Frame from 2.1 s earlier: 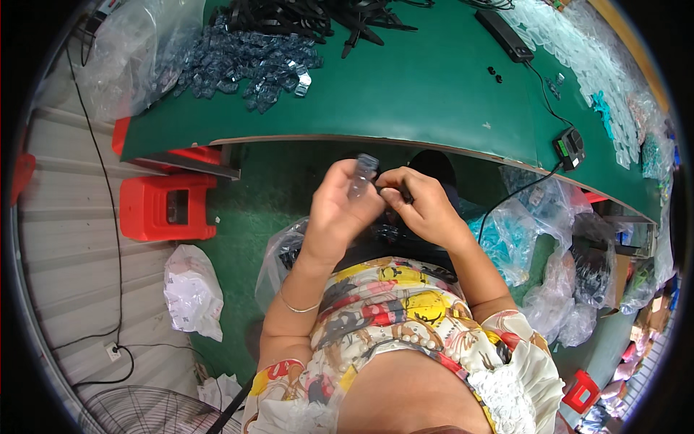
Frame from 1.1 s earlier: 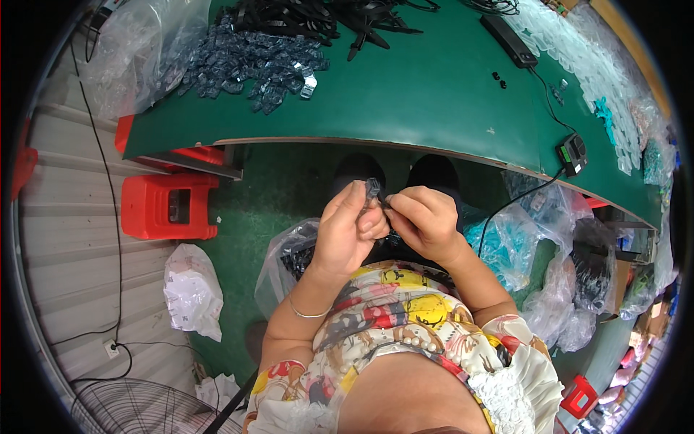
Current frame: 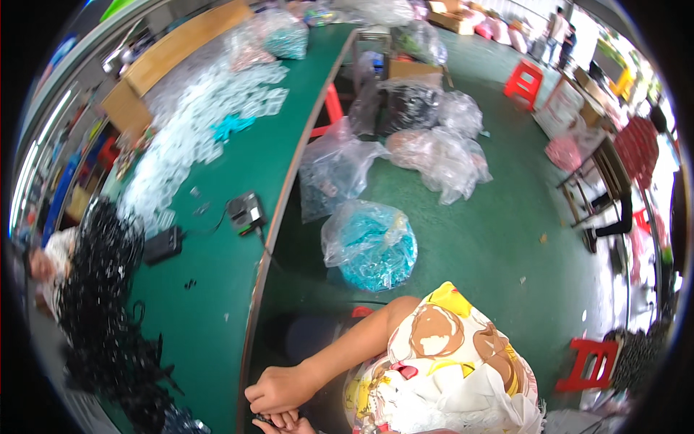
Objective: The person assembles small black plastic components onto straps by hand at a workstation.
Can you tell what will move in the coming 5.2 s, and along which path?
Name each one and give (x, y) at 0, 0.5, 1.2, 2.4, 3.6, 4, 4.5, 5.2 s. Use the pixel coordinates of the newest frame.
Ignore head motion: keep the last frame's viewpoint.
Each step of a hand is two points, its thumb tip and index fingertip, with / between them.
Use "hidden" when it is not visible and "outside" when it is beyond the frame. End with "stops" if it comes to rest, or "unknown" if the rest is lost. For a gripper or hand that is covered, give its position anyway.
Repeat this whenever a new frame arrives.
black rubber strap: hidden hidden hidden (288, 402) (313, 417) (296, 411) (294, 394) (330, 370)
right hand: (267, 412)/(267, 407) (265, 396)/(265, 390) (264, 399)/(272, 400) (290, 406)/(280, 407) (294, 422)/(309, 418) (297, 425)/(282, 424) (297, 412)/(284, 405) (221, 383)/(214, 381)

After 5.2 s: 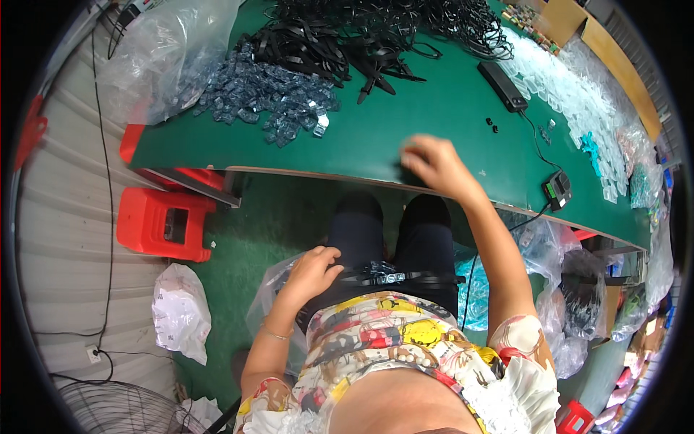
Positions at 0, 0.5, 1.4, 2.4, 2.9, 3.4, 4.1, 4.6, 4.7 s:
black rubber strap: hidden hidden (424, 98) (450, 145) (490, 142) (452, 199) (426, 263) (418, 258) (419, 257)
translucent gray plastic buckle: hidden hidden hidden hidden hidden (403, 202) (388, 238) (395, 247) (395, 248)
black rubber strap: hidden hidden (384, 114) (400, 140) (409, 134) (413, 146) stops
black rubber strap: hidden hidden (403, 95) (416, 112) (410, 104) (405, 124) stops
left hand: (339, 268)/(336, 257) (349, 261)/(348, 249) (333, 126)/(318, 117) (385, 138)/(382, 130) (405, 143)/(404, 132) (406, 204)/(410, 198) (372, 231)/(387, 247) (385, 240)/(394, 251) (390, 245)/(392, 246)
right hand: (408, 161)/(408, 152) (394, 78)/(374, 63) (430, 101)/(422, 100) (472, 112)/(464, 112) (526, 101)/(517, 99) (453, 195)/(446, 183) (414, 255)/(418, 244) (406, 259)/(410, 241) (406, 257)/(411, 241)

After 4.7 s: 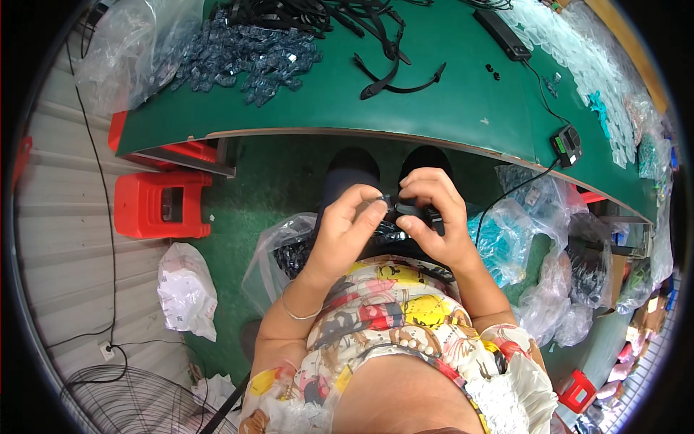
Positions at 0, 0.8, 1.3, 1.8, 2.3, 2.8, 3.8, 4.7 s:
black rubber strap: (415, 212) (417, 209) (418, 206) (412, 218) (412, 217) (405, 220) (402, 224) (410, 211)
translucent gray plastic buckle: (387, 203) (383, 206) (381, 208) (380, 224) hidden hidden (377, 232) hidden
left hand: (380, 199)/(384, 201) (382, 212)/(379, 209) (379, 211)/(382, 205) (371, 218)/(368, 223) (378, 221)/(378, 205) (383, 234)/(374, 219) (371, 230)/(377, 245) (328, 194)/(353, 215)
right hand: (401, 213)/(405, 193) (393, 217)/(396, 204) (414, 207)/(407, 215) (387, 232)/(385, 215) (393, 216)/(384, 210) (391, 222)/(397, 231) (384, 247)/(382, 223) (395, 207)/(390, 205)

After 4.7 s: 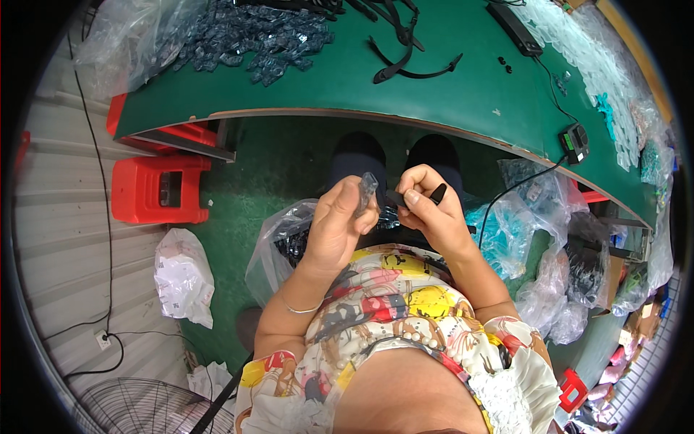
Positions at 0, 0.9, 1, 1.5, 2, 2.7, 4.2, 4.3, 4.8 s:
black rubber strap: (423, 197) (431, 196) (430, 197) (430, 198) (420, 204) (401, 203) (416, 217) (417, 224) (413, 219)
translucent gray plastic buckle: (368, 187) (381, 206) (379, 206) (370, 208) (383, 206) (373, 208) hidden hidden hidden
left hand: (340, 177)/(364, 200) (362, 199)/(380, 215) (361, 200)/(380, 215) (355, 200)/(374, 217) (374, 205)/(380, 212) (359, 200)/(371, 192) (389, 229)/(382, 229) (383, 234)/(380, 241) (382, 223)/(384, 235)
right hand: (408, 193)/(403, 191) (399, 200)/(394, 196) (397, 202)/(392, 198) (397, 202)/(393, 198) (397, 200)/(393, 201) (395, 201)/(383, 197) (393, 218)/(397, 229) (400, 225)/(405, 240) (396, 228)/(396, 223)

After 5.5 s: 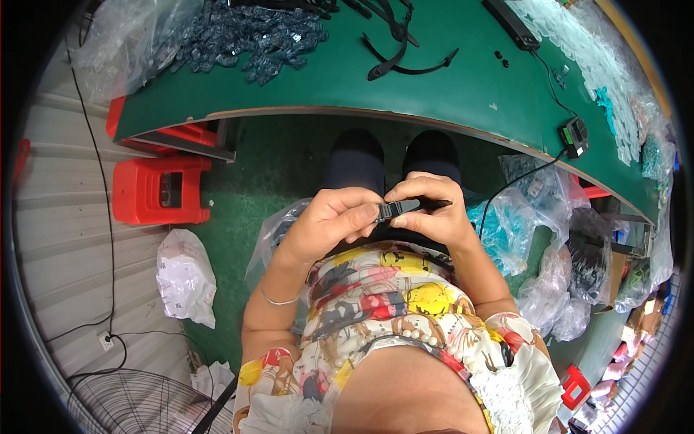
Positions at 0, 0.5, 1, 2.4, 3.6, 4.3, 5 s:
black rubber strap: (412, 205) (378, 223) (390, 221) hidden hidden hidden hidden
black rubber strap: (411, 72) (411, 72) (411, 72) (482, 110) (424, 194) (411, 205) (398, 202)
translucent gray plastic buckle: hidden hidden hidden (348, 79) (397, 185) (384, 206) (387, 201)
left hand: (375, 209)/(384, 214) (327, 240)/(326, 228) (312, 101)/(312, 87) (336, 66)/(346, 64) (389, 178)/(394, 191) (376, 199)/(381, 199) (385, 206)/(382, 206)
right hand: (397, 223)/(393, 197) (435, 229)/(434, 214) (443, 128)/(441, 133) (485, 86)/(461, 90) (407, 191)/(412, 183) (393, 215)/(392, 195) (407, 189)/(403, 190)

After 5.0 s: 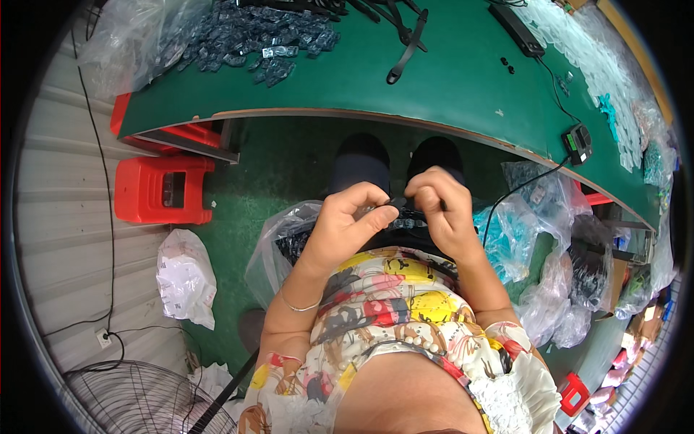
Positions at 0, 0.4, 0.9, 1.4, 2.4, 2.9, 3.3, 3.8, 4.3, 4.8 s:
black rubber strap: (408, 204) (426, 220) (420, 217) (410, 205) (398, 198) (397, 204) (406, 197) (399, 203) stops
translucent gray plastic buckle: hidden hidden hidden (351, 196) (383, 198) (385, 201) (387, 193) (382, 205) (386, 207) (391, 208)
left hand: (393, 208)/(389, 208) (397, 229)/(392, 233) (385, 221)/(385, 237) (364, 196)/(370, 194) (368, 190)/(378, 213) (363, 190)/(380, 215) (381, 195)/(382, 199) (373, 196)/(380, 196) (378, 205)/(374, 209) (381, 209)/(378, 204)
right hand: (415, 192)/(411, 193) (404, 218)/(408, 230) (399, 225)/(400, 219) (393, 221)/(394, 196) (407, 191)/(402, 197) (400, 195)/(395, 205) (397, 206)/(399, 192) (393, 214)/(393, 195) (388, 220)/(390, 196) (388, 225)/(390, 199)

